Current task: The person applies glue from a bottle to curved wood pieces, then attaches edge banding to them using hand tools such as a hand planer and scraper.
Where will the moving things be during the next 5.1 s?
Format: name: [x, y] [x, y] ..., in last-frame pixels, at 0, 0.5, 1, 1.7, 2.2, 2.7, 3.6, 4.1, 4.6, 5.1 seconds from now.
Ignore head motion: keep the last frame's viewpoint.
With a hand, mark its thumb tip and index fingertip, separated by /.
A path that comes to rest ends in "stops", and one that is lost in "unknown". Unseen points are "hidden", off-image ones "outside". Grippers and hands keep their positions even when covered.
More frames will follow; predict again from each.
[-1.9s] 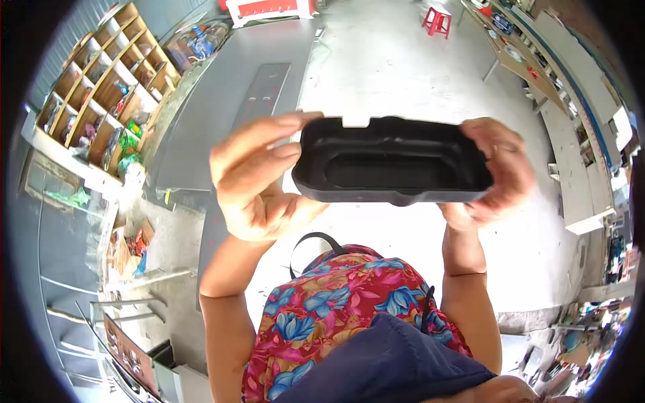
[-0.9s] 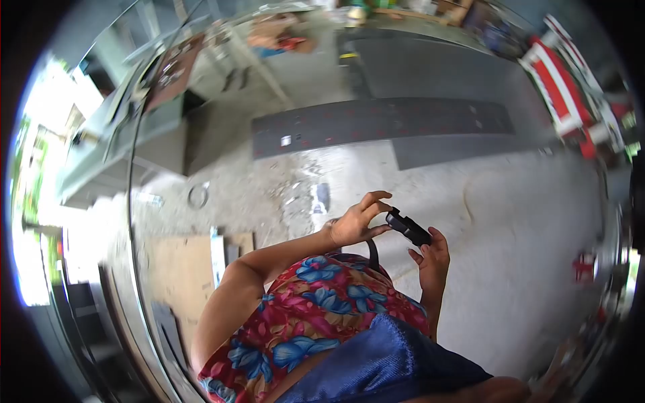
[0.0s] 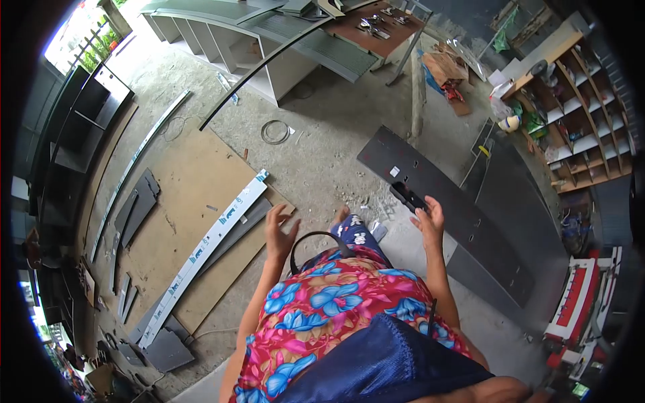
black plastic case: [409, 197] [379, 70] [369, 41] [362, 29] stops
curved wood piece: [328, 7] [328, 7] [328, 7] [328, 7] [328, 7] [328, 7] outside outside outside outside
pale green block scraper with blade: hidden [339, 5] [339, 5] [339, 5] [339, 5] [339, 5] [340, 8] outside [356, 3] [369, 5]
left hand: [296, 221]/[285, 205] [234, 128]/[226, 119] [233, 51]/[228, 43] [283, 13]/[282, 10] [313, 14]/[312, 12] [316, 15]/[315, 15] [340, 14]/[319, 6] [324, 7]/outside [335, 12]/[317, 14] outside/[322, 1]
right hand: [417, 209]/[425, 198] [378, 71]/[387, 67] [368, 40]/[376, 34] [362, 22]/[369, 15] [329, 7]/[331, 0] [336, 12]/[342, 7] [339, 8]/[344, 6] outside [352, 1]/[356, 3] [366, 3]/[369, 5]

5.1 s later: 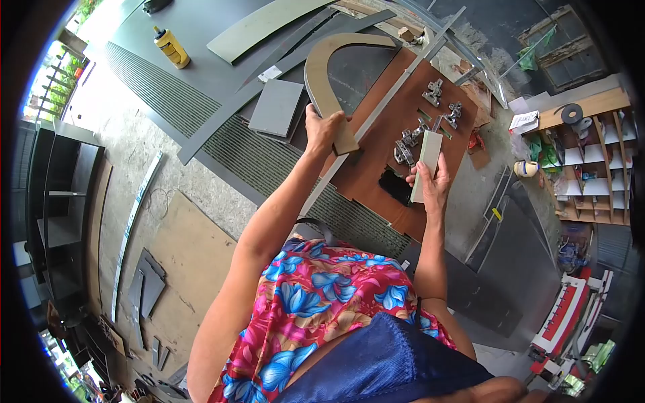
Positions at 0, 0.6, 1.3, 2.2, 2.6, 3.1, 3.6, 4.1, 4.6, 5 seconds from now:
curved wood piece: [319, 57] [327, 81] [328, 105] [335, 104] [322, 95] [325, 96] [328, 94] [319, 100] [308, 110] [295, 135]
pale green block scraper with blade: [426, 165] [359, 110] [367, 106] [384, 90] [378, 89] [369, 86] [371, 82] [366, 84] [312, 135] [317, 136]
left hand: [343, 112]/[326, 105] [301, 174]/[291, 141] [299, 182]/[294, 151] [278, 192]/[276, 171] [281, 181]/[274, 152] [285, 167]/[280, 148] [284, 166]/[280, 147] [280, 170]/[275, 150] [281, 171]/[278, 147] [272, 187]/[266, 168]
right hand: [420, 161]/[423, 150] [368, 124]/[367, 85] [378, 132]/[372, 95] [392, 105]/[384, 79] [387, 100]/[382, 77] [378, 89]/[370, 73] [384, 88]/[372, 73] [375, 89]/[370, 74] [334, 148]/[322, 119] [335, 146]/[324, 117]

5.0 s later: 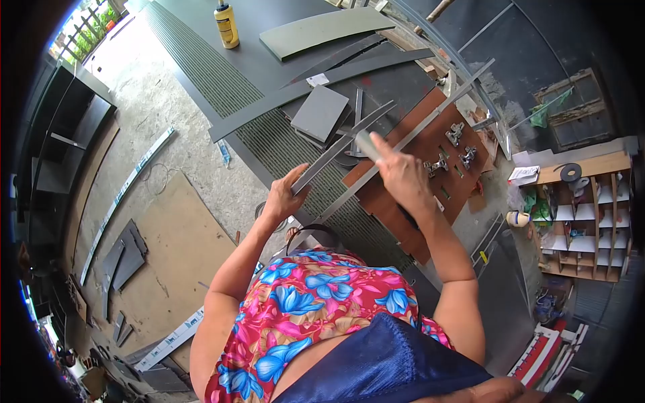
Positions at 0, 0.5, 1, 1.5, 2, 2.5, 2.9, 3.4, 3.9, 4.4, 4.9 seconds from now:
curved wood piece: [343, 142] [342, 152] [347, 141] [346, 140] [370, 136] [382, 132] [394, 132] [408, 144] [413, 104] [432, 109] [436, 91]
pale green block scraper with blade: [370, 147] [394, 130] [404, 119] [400, 127] [408, 136] [408, 148] [423, 142] [426, 109] [463, 97] [462, 115] [427, 124]
left hand: [307, 185]/[305, 165] [305, 194]/[305, 182] [307, 189]/[307, 178] [313, 181]/[310, 179] [360, 179]/[370, 162] [380, 170]/[385, 156] [392, 165]/[399, 153] [410, 177]/[417, 156] [341, 168]/[350, 143] [379, 157]/[378, 153] [367, 159]/[371, 147]
right hand: [380, 160]/[378, 132] [400, 142]/[400, 119] [408, 124]/[408, 111] [405, 137]/[404, 117] [419, 159]/[422, 124] [425, 172]/[427, 136] [434, 168]/[441, 132] [420, 141]/[434, 86] [448, 116]/[477, 83] [457, 140]/[467, 113] [442, 149]/[446, 119]

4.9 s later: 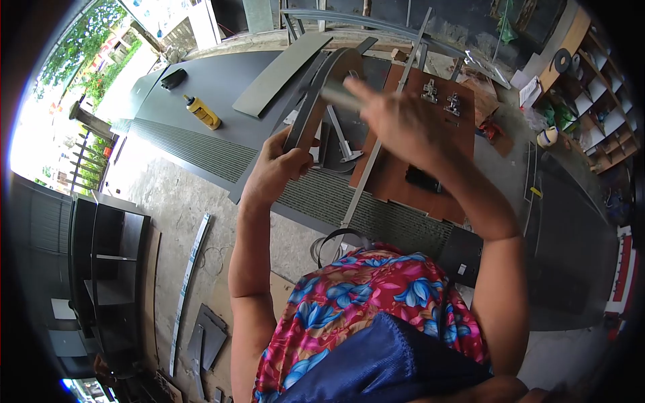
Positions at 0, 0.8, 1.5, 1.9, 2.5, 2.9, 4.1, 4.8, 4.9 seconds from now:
curved wood piece: [330, 73] [285, 91] [292, 87] [284, 87] [270, 96] [281, 103] [283, 102] [277, 98] [264, 109]
pale green block scraper with blade: [343, 99] [330, 110] [321, 136] [315, 137] [300, 160] [322, 68] [321, 90] [307, 164] [304, 176]
left hand: [308, 150]/[316, 142] [265, 209]/[290, 181] [266, 200]/[289, 185] [262, 205]/[284, 191] [252, 211]/[274, 194] [261, 218]/[281, 205] [259, 218]/[283, 201] [253, 217]/[278, 200] [252, 217]/[277, 202]
right hand: [366, 108]/[355, 85] [335, 120]/[334, 92] [330, 142]/[323, 116] [323, 144]/[317, 116] [310, 169]/[298, 142] [330, 82]/[324, 54] [330, 100]/[323, 76] [310, 174]/[300, 150] [308, 180]/[297, 155]

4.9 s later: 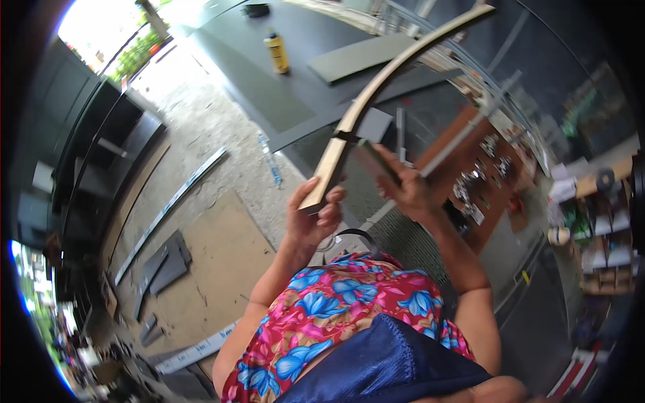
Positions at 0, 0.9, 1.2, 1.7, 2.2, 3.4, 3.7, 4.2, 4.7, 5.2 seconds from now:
curved wood piece: [378, 83] [370, 85] [373, 91] [390, 87] [370, 94] [383, 135] [373, 133] [366, 140] [385, 130] [391, 95]
pale green block scraper with blade: [378, 163] [377, 151] [443, 73] [398, 114] [369, 156] [432, 131] [434, 129] [434, 140] [406, 140] [380, 175]
left hand: [310, 176]/[342, 174] [301, 190]/[335, 188] [307, 193]/[340, 192] [308, 189]/[338, 184] [308, 183]/[334, 177] [323, 232]/[318, 223] [314, 226]/[310, 219] [312, 223]/[306, 219] [326, 221]/[322, 206] [348, 193]/[342, 176]
right hand: [382, 169]/[379, 140] [380, 156]/[381, 127] [445, 89]/[454, 63] [399, 129]/[403, 100] [373, 167]/[368, 141] [435, 132]/[433, 128] [435, 131]/[433, 133] [435, 130]/[430, 127] [414, 153]/[417, 131] [397, 186]/[395, 153]

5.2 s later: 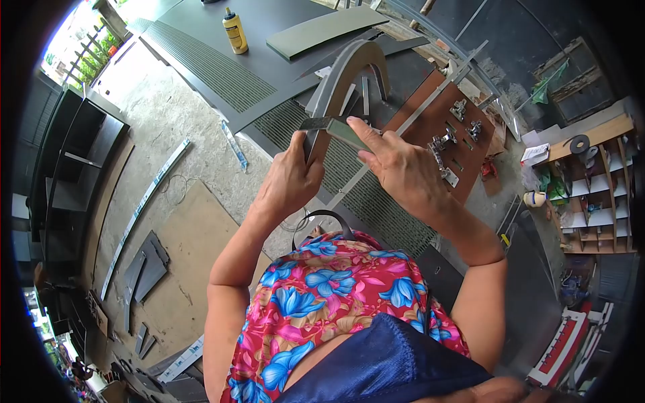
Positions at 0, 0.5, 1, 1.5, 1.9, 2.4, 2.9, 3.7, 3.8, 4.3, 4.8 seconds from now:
curved wood piece: [355, 55] [365, 46] [402, 73] [441, 5] [417, 97] [351, 105] [350, 116] [349, 111] [350, 109] [353, 108] [373, 109]
pale green block scraper with blade: [349, 137] [426, 79] [424, 64] [467, 19] [520, 62] [448, 129] [381, 133] [364, 170] [365, 176] [371, 149] [420, 133]
left hand: [316, 160]/[308, 143] [331, 147]/[324, 131] [405, 116]/[400, 96] [453, 43]/[435, 24] [330, 146]/[342, 160] [330, 151]/[336, 159] [332, 148]/[338, 159] [322, 141]/[332, 147] [321, 139]/[332, 145] [324, 133]/[333, 140] [342, 148]/[349, 151]
right hand: [368, 147]/[363, 112] [415, 106]/[438, 48] [404, 88]/[431, 28] [426, 29]/[491, 2] [496, 42]/[521, 43] [448, 125]/[457, 114] [381, 134]/[379, 113] [371, 170]/[367, 147] [372, 179]/[367, 154] [377, 163]/[376, 140] [418, 135]/[433, 119]

